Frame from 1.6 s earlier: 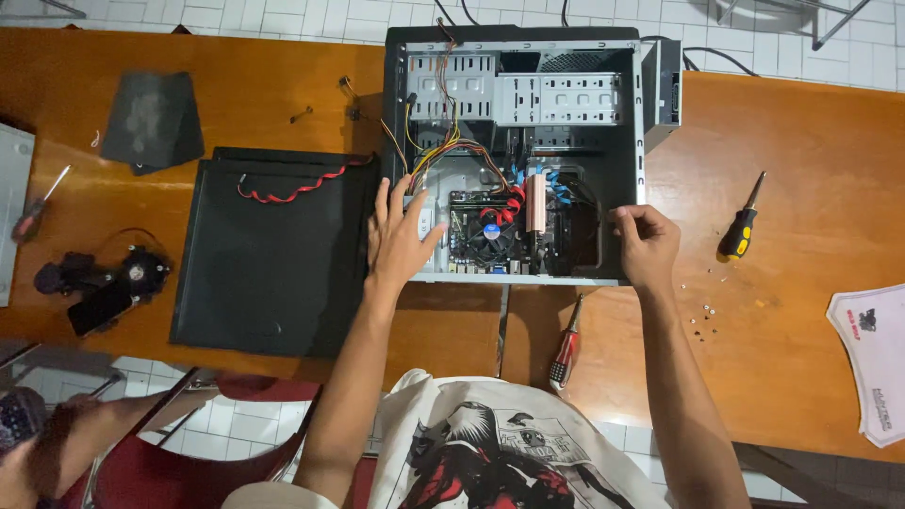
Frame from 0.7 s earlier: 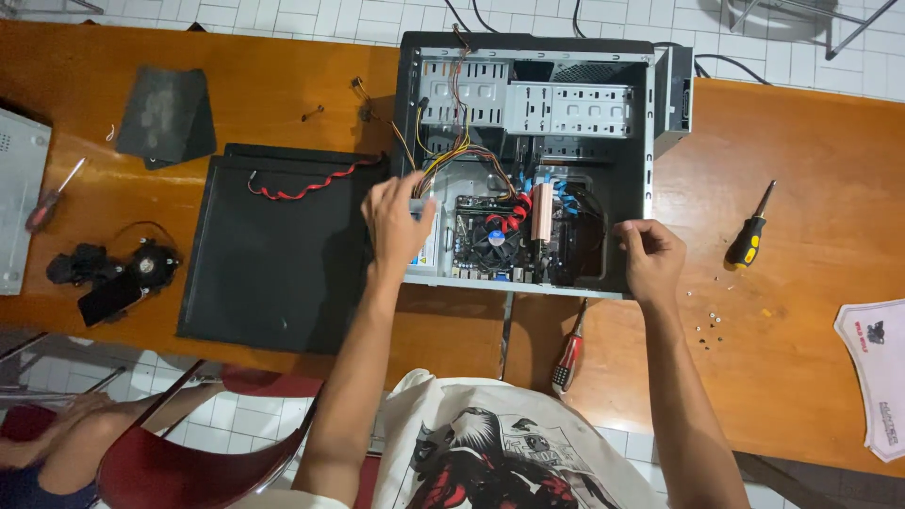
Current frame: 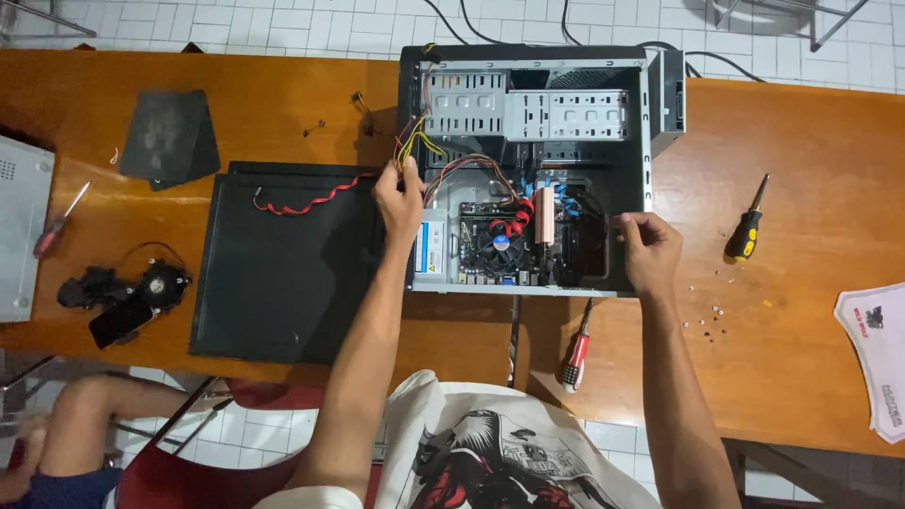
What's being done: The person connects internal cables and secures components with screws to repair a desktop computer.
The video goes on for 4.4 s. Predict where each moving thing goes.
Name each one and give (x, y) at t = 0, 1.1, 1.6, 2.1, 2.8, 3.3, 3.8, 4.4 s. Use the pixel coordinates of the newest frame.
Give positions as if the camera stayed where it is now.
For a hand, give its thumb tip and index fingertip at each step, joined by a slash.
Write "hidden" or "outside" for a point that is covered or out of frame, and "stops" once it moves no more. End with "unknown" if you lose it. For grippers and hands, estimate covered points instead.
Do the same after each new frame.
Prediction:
bundle of multicolored power supply wires: (412, 139) (402, 157) (407, 150) (393, 148) (455, 160) (467, 157) (449, 151) (411, 164)
yellow and black CPU power cable: (428, 143) (449, 186) (486, 209) (500, 212) (512, 206) (492, 179) (461, 188) (467, 246)
left hand: (410, 160)/(414, 177) (412, 174)/(424, 185) (415, 169)/(429, 176) (375, 171)/(402, 176) (451, 207)/(458, 213) (463, 222)/(454, 220) (441, 190)/(410, 160) (458, 251)/(455, 241)
right hand: (624, 215)/(618, 220) (477, 220)/(486, 213) (554, 238)/(575, 252) (586, 234)/(593, 242) (580, 231)/(584, 229) (491, 198)/(483, 200) (499, 189)/(486, 185) (420, 130)/(421, 98)

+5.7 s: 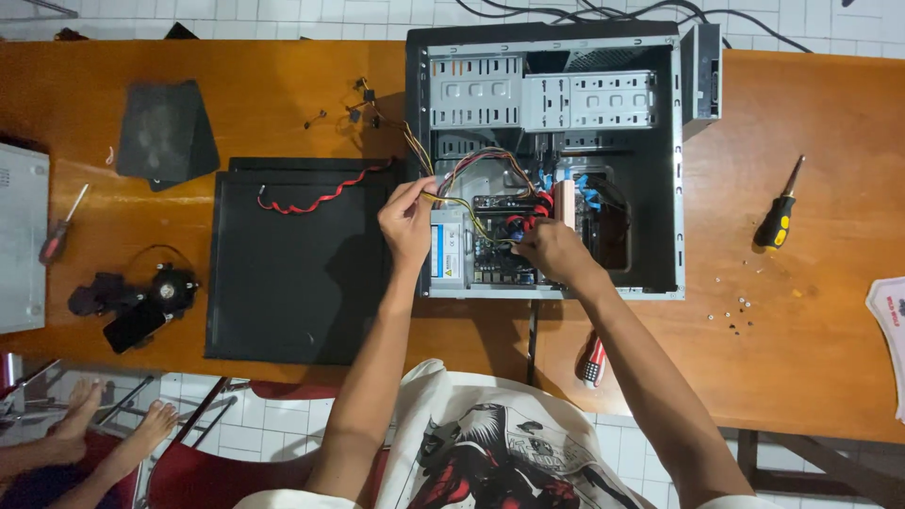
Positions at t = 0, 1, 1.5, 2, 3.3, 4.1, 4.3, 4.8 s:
yellow and black CPU power cable: (472, 215) (472, 214) (484, 196) (486, 195) (478, 203) stops
left hand: (433, 188)/(432, 178) (435, 192)/(437, 178) (434, 189)/(438, 177) (433, 186)/(437, 175) (450, 188)/(454, 175) (453, 188)/(455, 175) stops
right hand: (516, 248)/(523, 243) (499, 251)/(496, 243) (492, 251)/(495, 247) (502, 243)/(499, 238) (495, 261)/(499, 257) (496, 262)/(500, 254) (496, 262)/(498, 252) (493, 251)/(492, 248)

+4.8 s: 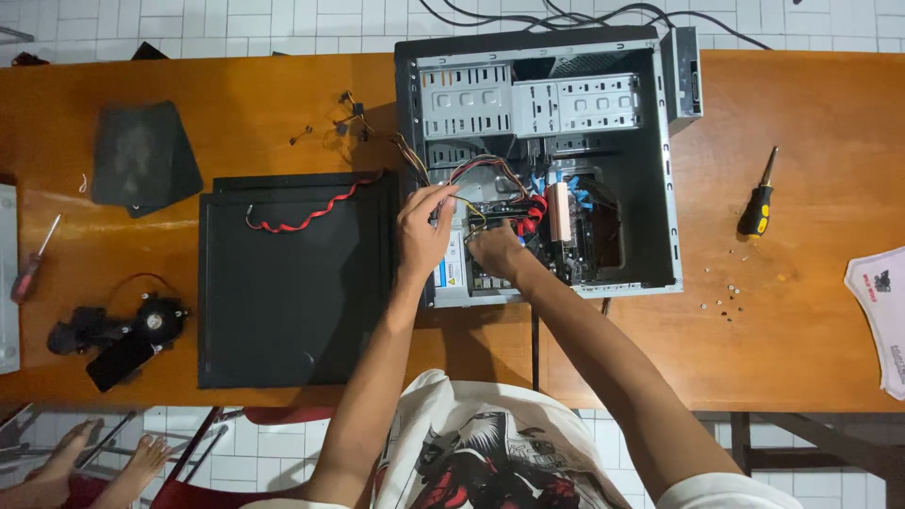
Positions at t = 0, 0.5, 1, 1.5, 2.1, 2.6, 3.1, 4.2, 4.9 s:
yellow and black CPU power cable: (475, 211) (466, 223) (475, 226) (468, 232) stops
red coiled SATA cable: (532, 218) (532, 218) (532, 218) (532, 218) (526, 216) (552, 195) (556, 188) (513, 237) (539, 200)
left hand: (453, 200)/(453, 186) (447, 200)/(442, 196) (441, 192)/(440, 185) (432, 196)/(432, 189) (439, 200)/(434, 194) (439, 202)/(435, 195) (427, 205)/(436, 200) (420, 192)/(434, 199) (418, 192)/(432, 197)
right hand: (486, 256)/(484, 253) (494, 263)/(495, 249) (568, 252)/(566, 240) (558, 256)/(555, 245) (513, 237)/(518, 215) (560, 189)/(561, 192) (574, 179)/(562, 177) (525, 234)/(514, 220) (540, 214)/(553, 207)

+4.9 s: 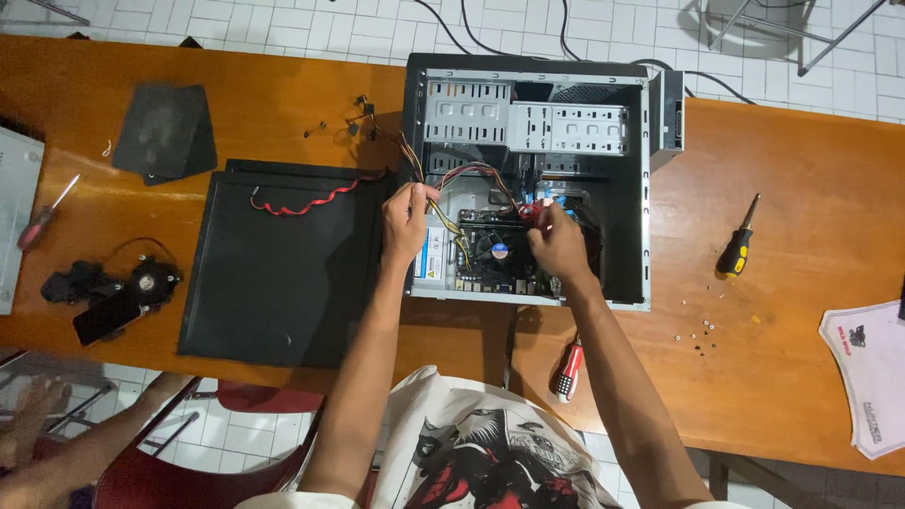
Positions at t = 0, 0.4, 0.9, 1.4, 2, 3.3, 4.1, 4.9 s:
red coiled SATA cable: (532, 212) (556, 215) (549, 217) (549, 218) (552, 221) (534, 215) (541, 222) (552, 222)
left hand: (420, 185)/(432, 193) (420, 185)/(433, 195) (420, 185)/(433, 194) (430, 190)/(437, 197) (445, 199)/(439, 200) stops
right hand: (533, 229)/(545, 224) (580, 224)/(598, 225) (573, 232)/(582, 224) (575, 228)/(587, 226) (579, 230)/(580, 212) (552, 246)/(539, 225) (553, 258)/(559, 238) (576, 237)/(583, 234)

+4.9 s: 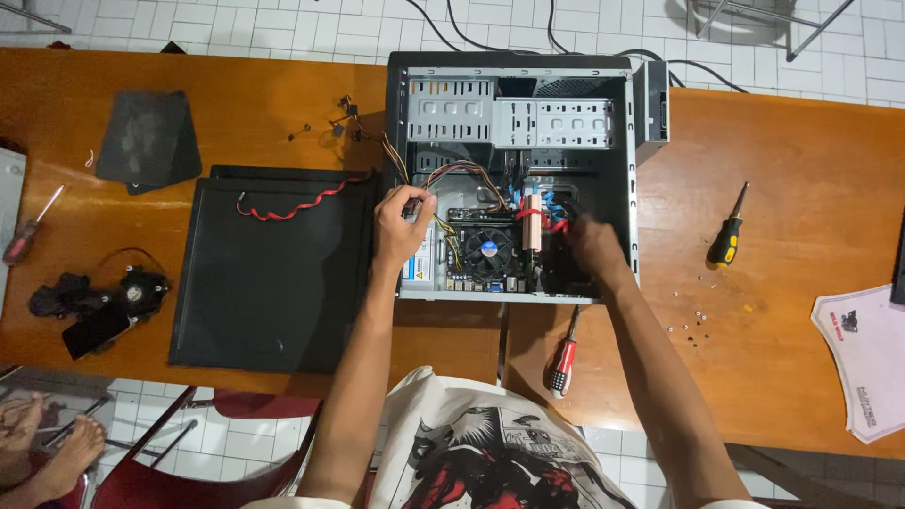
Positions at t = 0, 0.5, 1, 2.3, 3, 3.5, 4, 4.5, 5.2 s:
red coiled SATA cable: (544, 218) (553, 205) (556, 208) (554, 197) (548, 197) (554, 199) (553, 209) (556, 210) (547, 221)
right hand: (569, 232)/(576, 229) (577, 222)/(589, 210) (575, 220)/(569, 218) (572, 212)/(566, 218) (577, 202)/(572, 221) (560, 223)/(568, 226) (578, 224)/(578, 226) (579, 212)/(582, 217) (559, 228)/(563, 229)

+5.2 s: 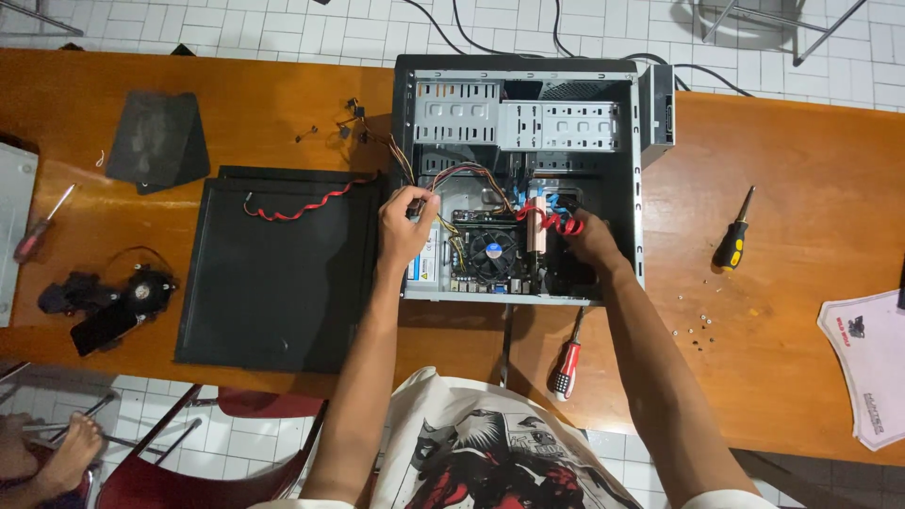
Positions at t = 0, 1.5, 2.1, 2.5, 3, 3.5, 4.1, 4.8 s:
yellow and black CPU power cable: (452, 229) (453, 232) (453, 231) (450, 235) (451, 237) (453, 237) (456, 243) (454, 249)
left hand: (435, 198)/(429, 198) (437, 199)/(430, 201) (436, 198)/(431, 198) (427, 198)/(422, 199) (430, 199)/(424, 198) (442, 206)/(431, 205) (459, 229)/(448, 218) (459, 222)/(452, 220)

